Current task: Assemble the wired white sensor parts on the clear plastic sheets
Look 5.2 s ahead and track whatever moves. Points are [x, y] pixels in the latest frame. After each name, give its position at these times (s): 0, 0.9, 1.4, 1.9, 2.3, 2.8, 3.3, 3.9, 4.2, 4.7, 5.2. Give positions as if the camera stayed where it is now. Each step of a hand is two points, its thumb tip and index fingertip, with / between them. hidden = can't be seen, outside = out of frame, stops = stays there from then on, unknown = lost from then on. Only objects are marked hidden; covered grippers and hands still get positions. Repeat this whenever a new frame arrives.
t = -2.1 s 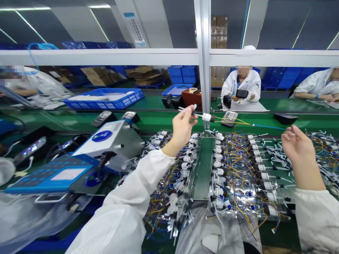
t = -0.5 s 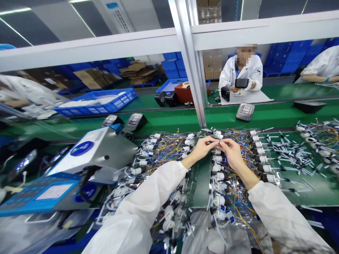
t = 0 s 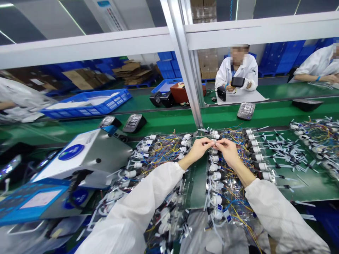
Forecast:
white cylindrical sensor with wires and tubes: [215, 134] [213, 135] [214, 135] [211, 129] [201, 100] [154, 66] [212, 136] stops
left hand: [215, 143]/[215, 146] [214, 143]/[214, 144] [210, 128]/[207, 134] [206, 117]/[202, 121] [179, 81]/[179, 90] [69, 29]/[91, 48] [206, 127]/[204, 128] [208, 130]/[208, 131] [212, 136]/[213, 137] [213, 138]/[214, 138] [213, 138]/[214, 140]
right hand: [215, 144]/[215, 143] [215, 143]/[215, 144] [219, 148]/[220, 149] [244, 131]/[241, 129] [228, 145]/[229, 145] [256, 121]/[256, 122] [279, 111]/[284, 112] [219, 133]/[220, 132] [219, 135]/[219, 134] [217, 137]/[216, 136] [215, 138]/[215, 138]

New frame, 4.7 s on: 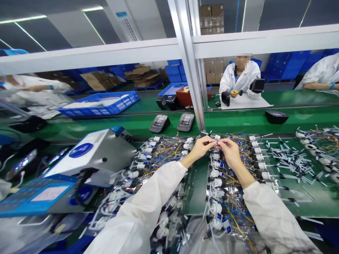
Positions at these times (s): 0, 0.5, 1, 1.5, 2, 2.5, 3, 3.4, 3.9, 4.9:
white cylindrical sensor with wires and tubes: [217, 139] [216, 139] [216, 139] [216, 139] [216, 139] [216, 140] [217, 139] [216, 138] [218, 113] [215, 135]
left hand: [216, 143]/[217, 143] [216, 143]/[217, 145] [216, 144]/[217, 145] [215, 143]/[217, 144] [215, 145]/[217, 144] [216, 145]/[217, 145] [215, 141]/[214, 140] [211, 131]/[210, 135] [212, 102]/[211, 105] [206, 125]/[207, 127]
right hand: [219, 142]/[219, 141] [218, 143]/[218, 143] [217, 143]/[217, 144] [218, 143]/[218, 143] [218, 144]/[218, 143] [218, 144]/[218, 144] [220, 141]/[220, 140] [228, 145]/[226, 145] [245, 138]/[243, 133] [274, 123]/[277, 121]

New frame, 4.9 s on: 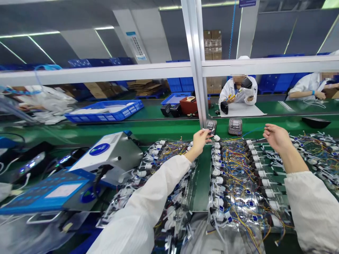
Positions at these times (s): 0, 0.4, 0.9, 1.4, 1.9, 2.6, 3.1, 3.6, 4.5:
left hand: [209, 129]/[209, 131] [213, 134]/[214, 135] [218, 137]/[218, 137] [219, 139]/[220, 139] [219, 139]/[219, 139] [219, 139]/[220, 140] [219, 140]/[220, 139] [219, 139]/[218, 137] [219, 141]/[219, 140]
right hand: [265, 127]/[267, 126] [252, 124]/[254, 124] [220, 136]/[220, 136] [221, 137]/[221, 138] [222, 137]/[222, 138] [222, 138]/[221, 139] stops

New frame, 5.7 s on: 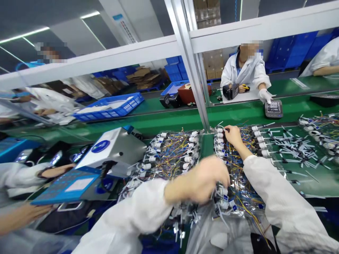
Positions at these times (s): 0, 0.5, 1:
left hand: [219, 188]/[227, 194] [246, 221]/[256, 226] [216, 206]/[226, 213]
right hand: [224, 129]/[224, 129] [281, 151]/[278, 150] [296, 235]/[294, 229]

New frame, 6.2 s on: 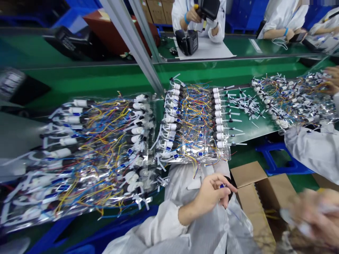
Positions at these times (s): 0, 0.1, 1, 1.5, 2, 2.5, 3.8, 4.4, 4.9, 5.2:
white cylindrical sensor with wires and tubes: [289, 215] [251, 191] [220, 165] [218, 167] [218, 167] [220, 167] [259, 183] [221, 153] stops
left hand: [230, 189]/[231, 184] [224, 184]/[225, 178] [215, 173]/[214, 166] [216, 174]/[214, 167] [214, 176]/[216, 169] [216, 178]/[218, 171] [217, 164]/[223, 159] [205, 161]/[207, 158] [199, 157]/[200, 145] [200, 155]/[204, 149]

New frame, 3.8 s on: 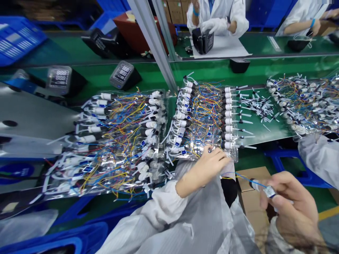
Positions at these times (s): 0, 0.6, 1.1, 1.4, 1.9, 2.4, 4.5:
white cylindrical sensor with wires and tubes: [269, 191] [229, 154] [227, 152] [228, 153] [260, 148] [287, 142] [273, 156]
left hand: [224, 164]/[231, 161] [212, 160]/[215, 158] [206, 156]/[209, 144] [208, 153]/[213, 149] [206, 163]/[212, 161] [207, 163]/[212, 162] [214, 144]/[215, 147]
right hand: [272, 194]/[268, 187] [244, 157]/[245, 154] [227, 160]/[222, 155] [246, 159]/[253, 152] [291, 145]/[293, 149] [325, 146]/[326, 150] [316, 163]/[314, 170]

